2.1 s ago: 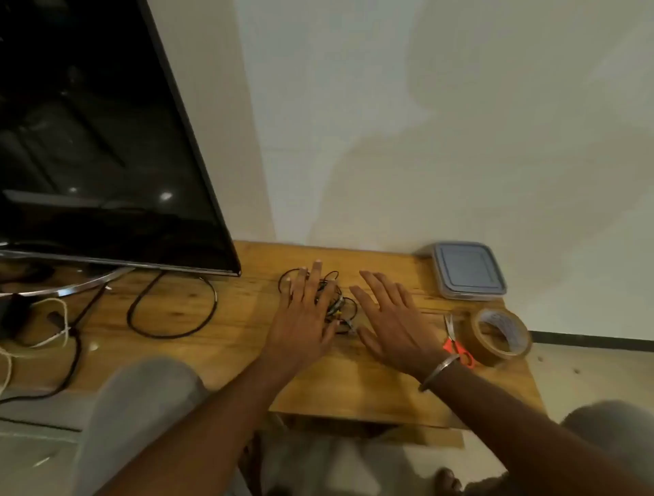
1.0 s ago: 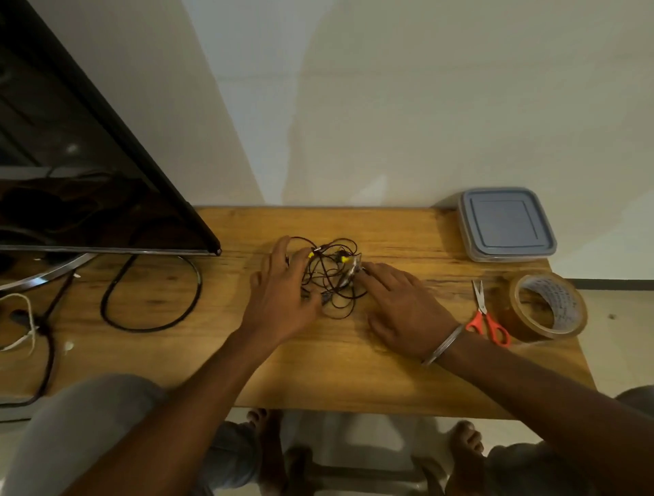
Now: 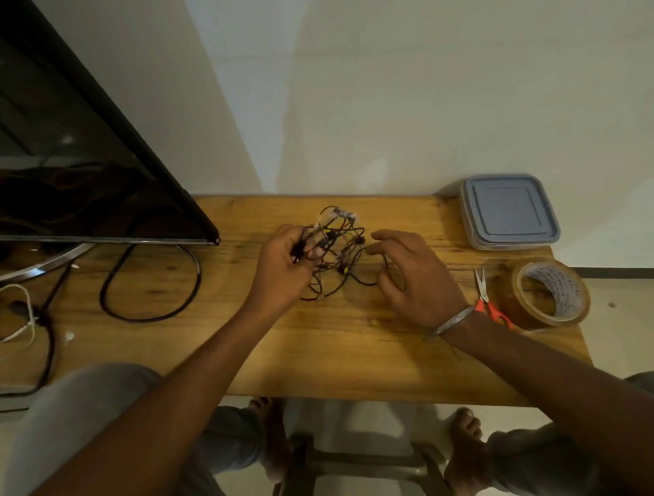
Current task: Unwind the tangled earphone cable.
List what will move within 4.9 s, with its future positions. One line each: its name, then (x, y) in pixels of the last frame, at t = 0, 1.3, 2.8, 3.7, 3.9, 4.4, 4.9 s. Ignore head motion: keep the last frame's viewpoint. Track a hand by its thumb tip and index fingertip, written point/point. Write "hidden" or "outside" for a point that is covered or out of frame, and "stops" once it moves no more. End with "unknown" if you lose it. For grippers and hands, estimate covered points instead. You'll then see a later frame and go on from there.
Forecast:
black wired earphones with yellow earbuds: (333, 251) (332, 260) (350, 276) (338, 283) (352, 278) (340, 240) (361, 239)
left hand: (315, 252)/(316, 251) (317, 253)/(310, 247) (360, 267)/(366, 260) (314, 213)/(334, 200) (364, 274)/(348, 218) (278, 195)/(293, 192) (278, 215)/(251, 186)
right hand: (381, 271)/(370, 254) (372, 288)/(355, 258) (365, 260)/(358, 256) (354, 271)/(350, 267) (365, 253)/(354, 243) (414, 195)/(401, 192) (442, 165)/(420, 169)

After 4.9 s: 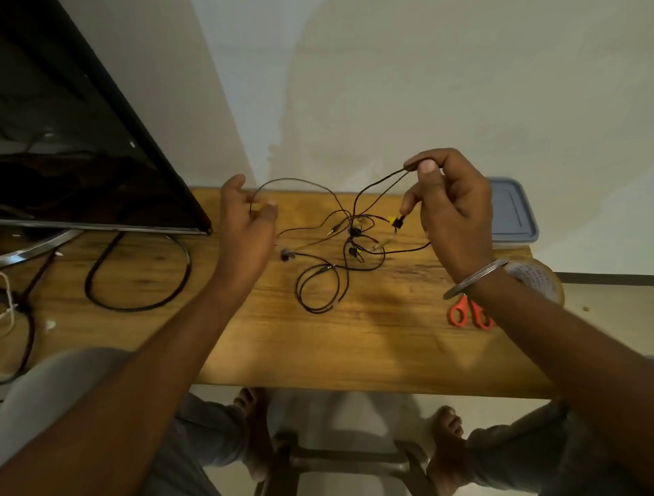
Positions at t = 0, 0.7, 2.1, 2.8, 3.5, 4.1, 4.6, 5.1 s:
black wired earphones with yellow earbuds: (353, 230) (343, 235) (332, 253) (364, 203) (338, 253) (334, 243) (324, 244) (319, 248)
left hand: (272, 205)/(245, 177) (263, 204)/(298, 221) (328, 220)/(334, 226) (277, 219)/(286, 215) (273, 239)/(235, 207) (304, 199)/(326, 205) (255, 164)/(284, 155) (262, 164)/(292, 154)
right hand: (432, 160)/(411, 163) (469, 122)/(437, 136) (342, 227)/(341, 221) (437, 146)/(414, 153) (474, 143)/(473, 128) (392, 194)/(380, 185) (347, 229)/(338, 228) (334, 242)/(333, 237)

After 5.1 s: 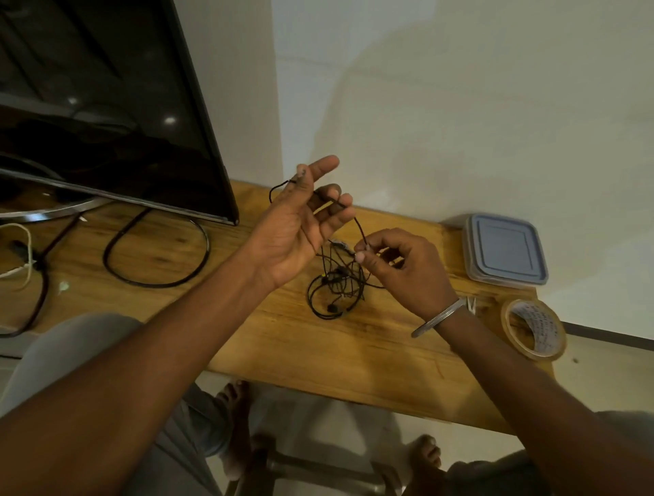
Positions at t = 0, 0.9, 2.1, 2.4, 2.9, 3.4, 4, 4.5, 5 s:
black wired earphones with yellow earbuds: (345, 256) (363, 248) hidden hidden (410, 257) (396, 252) (354, 230) (343, 254) (382, 266)
left hand: (309, 169)/(338, 164) (366, 256)/(360, 266) unknown
right hand: (359, 253)/(359, 249) (412, 203)/(398, 200) unknown

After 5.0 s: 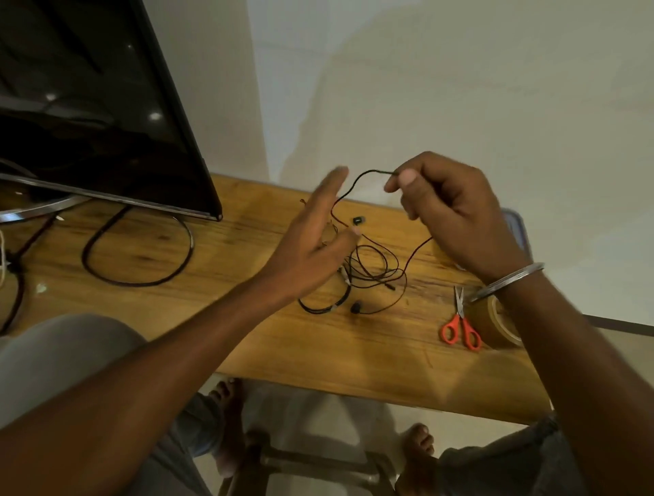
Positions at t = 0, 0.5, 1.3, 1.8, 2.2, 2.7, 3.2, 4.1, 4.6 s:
black wired earphones with yellow earbuds: (366, 258) (350, 247) (342, 249) (353, 251) (351, 236) (349, 251) (352, 250) (352, 243) (350, 242)
left hand: (359, 229)/(345, 175) (312, 206)/(326, 217) (331, 227)/(306, 226) (344, 230)/(356, 229) (324, 215)/(334, 215) (348, 237)/(356, 237) (343, 231)/(350, 232) (335, 220)/(341, 217) (337, 220)/(343, 218)
right hand: (405, 170)/(389, 188) (467, 155)/(445, 164) (364, 238)/(359, 227) (365, 230)/(361, 223) (390, 221)/(386, 212) (351, 244)/(351, 231) (356, 247)/(358, 226) (378, 232)/(377, 226) (362, 237)/(372, 215)

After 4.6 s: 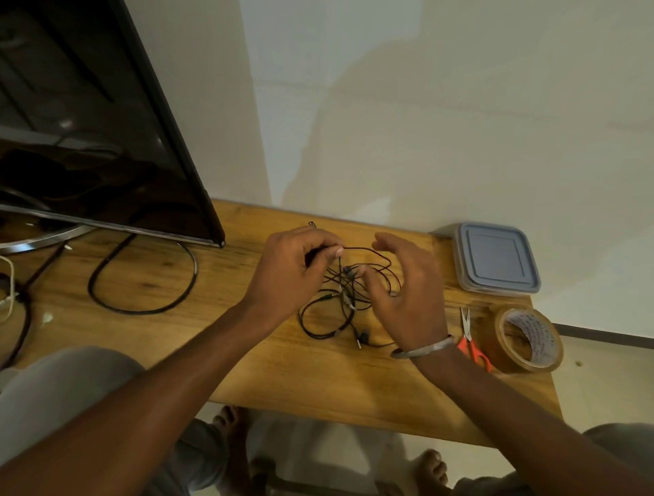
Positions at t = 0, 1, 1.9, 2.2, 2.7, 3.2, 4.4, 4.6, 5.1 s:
left hand: (337, 246)/(343, 244) (343, 248)/(347, 248) (335, 237)/(339, 239) (347, 249)/(350, 249) (347, 248)/(351, 249) (329, 234)/(336, 236) (348, 253)/(353, 244) (332, 239)/(340, 237) (346, 250)/(349, 252)
right hand: (363, 263)/(373, 240) (351, 267)/(367, 228) (377, 241)/(383, 221) (381, 240)/(379, 241) (363, 255)/(375, 227) (394, 236)/(398, 218) (379, 250)/(372, 237) (406, 230)/(403, 217) (380, 247)/(377, 242)

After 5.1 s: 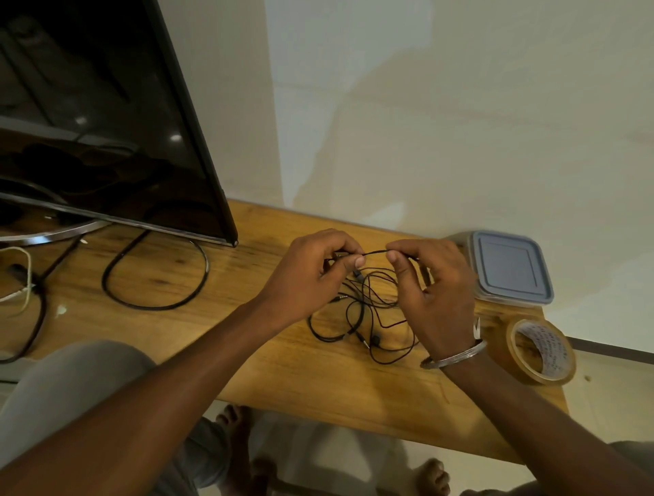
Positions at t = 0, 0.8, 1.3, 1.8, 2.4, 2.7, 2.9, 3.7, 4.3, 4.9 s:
black wired earphones with yellow earbuds: (370, 274) (365, 267) (365, 269) (367, 282) (363, 279) (367, 277) (368, 271) (369, 285) (371, 281) (371, 296)
left hand: (360, 254)/(363, 256) (348, 243)/(354, 231) (345, 245)/(355, 238) (358, 264)/(367, 260) (355, 256)/(363, 255) (355, 259)/(361, 260) (344, 249)/(348, 253) (358, 269)/(363, 278) (363, 263)/(371, 273) (361, 282)/(385, 266)
right hand: (394, 253)/(391, 247) (414, 239)/(411, 232) (409, 240)/(408, 227) (379, 266)/(374, 248) (377, 258)/(379, 231) (390, 255)/(384, 250) (411, 243)/(404, 240) (383, 262)/(378, 262) (382, 253)/(360, 267) (371, 275)/(373, 298)

